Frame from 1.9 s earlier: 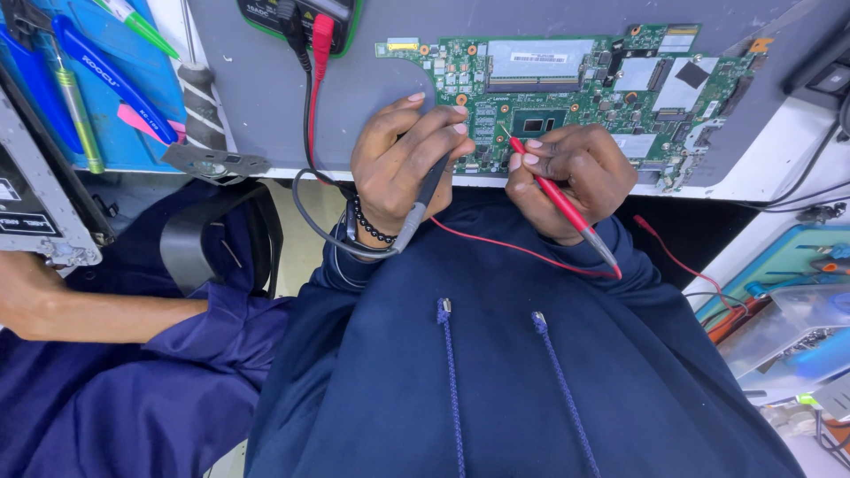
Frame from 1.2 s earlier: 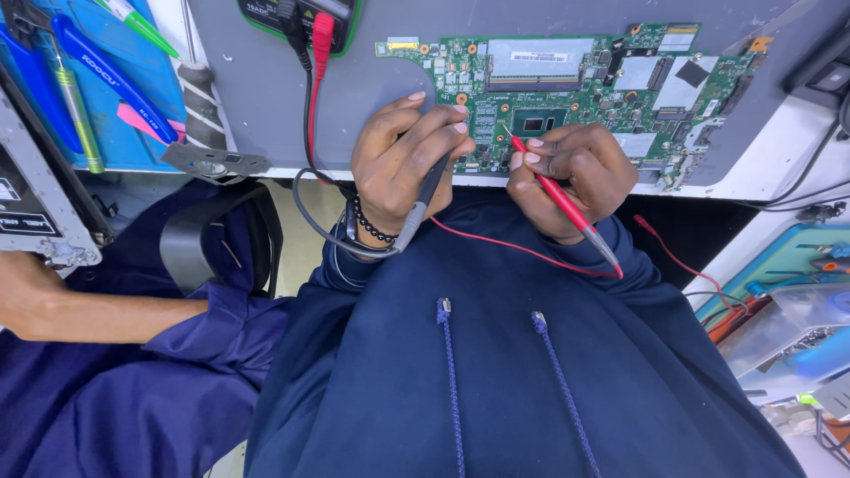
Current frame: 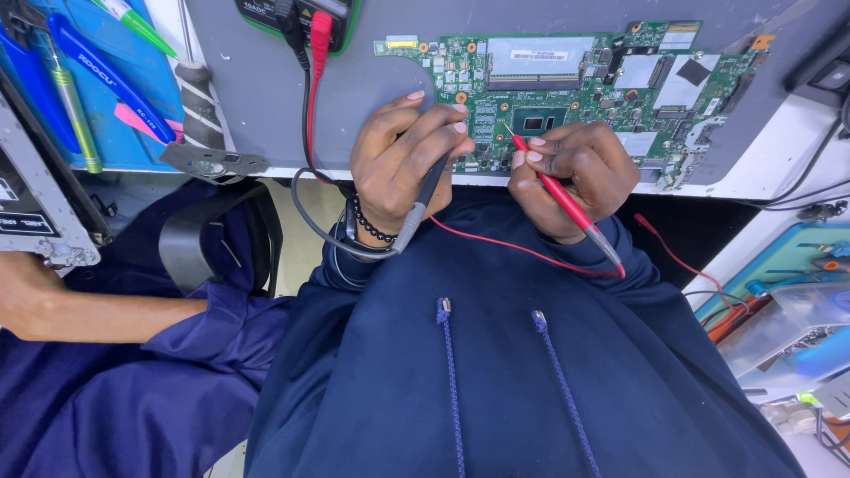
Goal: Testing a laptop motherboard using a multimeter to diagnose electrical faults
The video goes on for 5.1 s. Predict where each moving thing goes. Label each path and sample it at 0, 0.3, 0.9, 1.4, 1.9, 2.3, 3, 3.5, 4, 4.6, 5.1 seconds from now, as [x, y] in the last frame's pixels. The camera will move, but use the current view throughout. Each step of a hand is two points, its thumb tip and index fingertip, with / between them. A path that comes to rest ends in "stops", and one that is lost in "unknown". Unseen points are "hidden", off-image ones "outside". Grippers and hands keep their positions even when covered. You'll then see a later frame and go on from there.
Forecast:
red multimeter probe: [564, 200] [565, 199] [578, 218] [581, 205] [578, 201] [574, 201] [570, 202] [566, 212] stops
right hand: [518, 147]/[534, 163] [520, 145]/[534, 163] [530, 172]/[546, 182] [535, 186]/[545, 183] [532, 168]/[544, 172] [526, 164]/[539, 170] [525, 166]/[537, 170] [518, 173]/[526, 173] stops

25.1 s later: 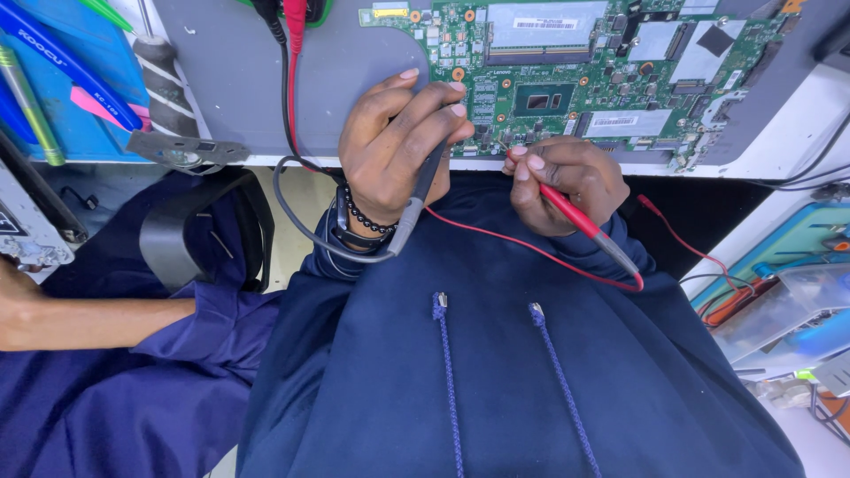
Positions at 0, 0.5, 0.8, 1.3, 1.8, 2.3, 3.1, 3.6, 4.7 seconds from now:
red multimeter probe: [568, 211] [571, 212] [571, 210] [569, 212] [567, 213] [567, 214] [622, 205] [659, 222] [569, 221]
right hand: [521, 158]/[537, 165] [521, 159]/[536, 163] [522, 158]/[537, 165] [520, 159]/[536, 166] [519, 159]/[534, 167] [518, 162]/[533, 167] [572, 180]/[583, 166] [613, 186]/[628, 185] [533, 174]/[546, 185]

